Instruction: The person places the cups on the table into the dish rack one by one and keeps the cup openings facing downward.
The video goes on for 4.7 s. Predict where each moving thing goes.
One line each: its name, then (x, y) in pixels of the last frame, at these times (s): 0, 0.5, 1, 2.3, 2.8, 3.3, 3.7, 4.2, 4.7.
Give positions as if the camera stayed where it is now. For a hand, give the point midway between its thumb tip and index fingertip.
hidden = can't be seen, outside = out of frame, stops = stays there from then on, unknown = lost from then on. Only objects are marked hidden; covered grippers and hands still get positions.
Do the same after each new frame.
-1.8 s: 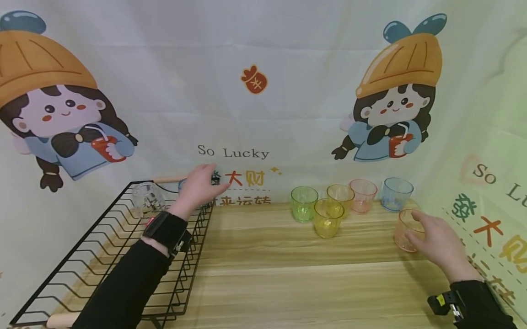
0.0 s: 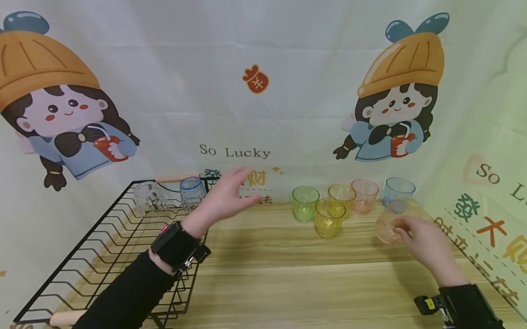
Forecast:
translucent pink cup: (394, 223) (380, 215) (364, 209) (332, 198) (322, 195) (316, 193) (315, 192) (309, 193) (299, 194)
left hand: (253, 181) (261, 184) (268, 187) (278, 193) (283, 195) (287, 193) (290, 192) (286, 192) (278, 190)
right hand: (378, 223) (368, 218) (356, 214) (330, 206) (322, 205) (318, 202) stops

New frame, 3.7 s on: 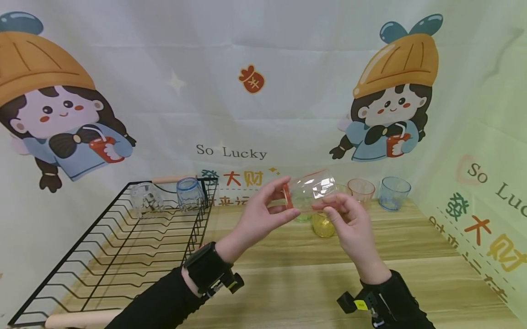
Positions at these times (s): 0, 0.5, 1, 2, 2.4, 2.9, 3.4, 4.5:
translucent pink cup: (310, 192) (304, 194) (295, 194) (267, 187) (257, 187) (242, 187) (230, 188) (193, 195)
left hand: (286, 193) (283, 192) (274, 191) (249, 183) (239, 183) (227, 181) (217, 181) (185, 185)
right hand: (313, 202) (309, 203) (312, 205) (318, 206) (321, 207) (325, 207) (326, 209) (328, 211)

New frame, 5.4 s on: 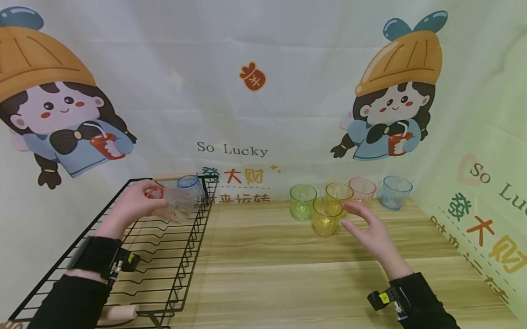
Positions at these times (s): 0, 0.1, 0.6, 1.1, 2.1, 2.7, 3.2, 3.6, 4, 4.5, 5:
translucent pink cup: (172, 203) (169, 205) (153, 212) (142, 216) (134, 218) stops
left hand: (169, 194) (167, 195) (153, 203) (139, 208) (141, 212) (143, 213) (140, 203) (139, 202) (139, 192) (147, 189) (158, 186)
right hand: (330, 209) (330, 209) (330, 210) (330, 211) (325, 208) (322, 207) (322, 206) (320, 205) (317, 207) (315, 209) (314, 210)

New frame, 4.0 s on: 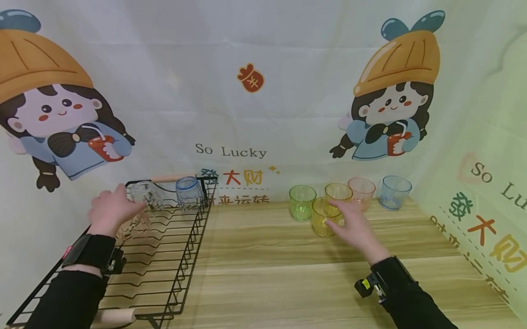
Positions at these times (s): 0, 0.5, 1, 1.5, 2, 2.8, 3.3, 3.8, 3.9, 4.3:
translucent yellow cup: (325, 218) (325, 218) (325, 218) (325, 217) (325, 217) (324, 216) (317, 210) (310, 205) (309, 204) (303, 200)
left hand: (137, 194) (145, 191) (156, 188) (170, 187) (184, 189) (204, 189) (216, 190) (223, 190) (225, 190) (232, 190)
right hand: (316, 207) (314, 210) (314, 211) (312, 212) (314, 215) (317, 217) (314, 212) (309, 209) (308, 208) (305, 205)

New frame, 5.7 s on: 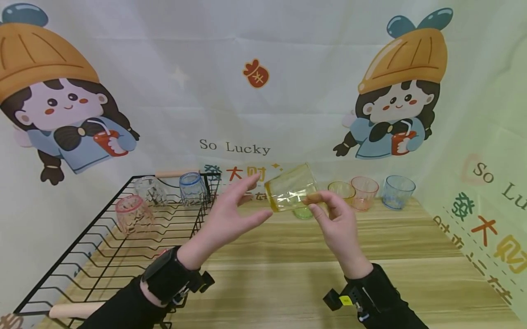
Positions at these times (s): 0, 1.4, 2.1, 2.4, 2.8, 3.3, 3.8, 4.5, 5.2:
translucent yellow cup: (291, 189) (275, 190) (262, 190) (253, 189) (240, 187) (227, 185) (207, 182) (192, 184) (181, 188)
left hand: (259, 191) (259, 191) (247, 190) (239, 188) (225, 187) (212, 183) (196, 178) (184, 177) (174, 179)
right hand: (299, 200) (296, 201) (305, 203) (309, 204) (314, 207) (319, 207) stops

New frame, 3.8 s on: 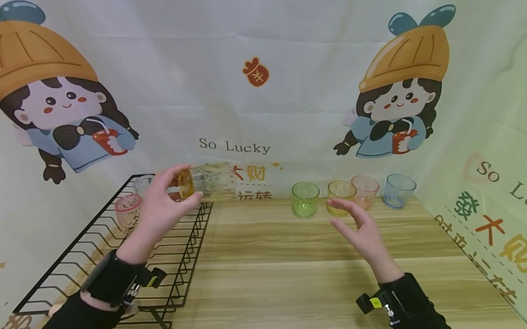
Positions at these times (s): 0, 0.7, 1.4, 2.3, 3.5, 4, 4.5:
translucent yellow cup: (207, 182) (192, 183) (181, 188) (176, 197) (183, 210) stops
left hand: (195, 178) (183, 176) (173, 178) (174, 186) (184, 195) stops
right hand: (320, 207) (321, 208) (322, 209) (320, 210) (315, 202) (313, 202) (311, 201)

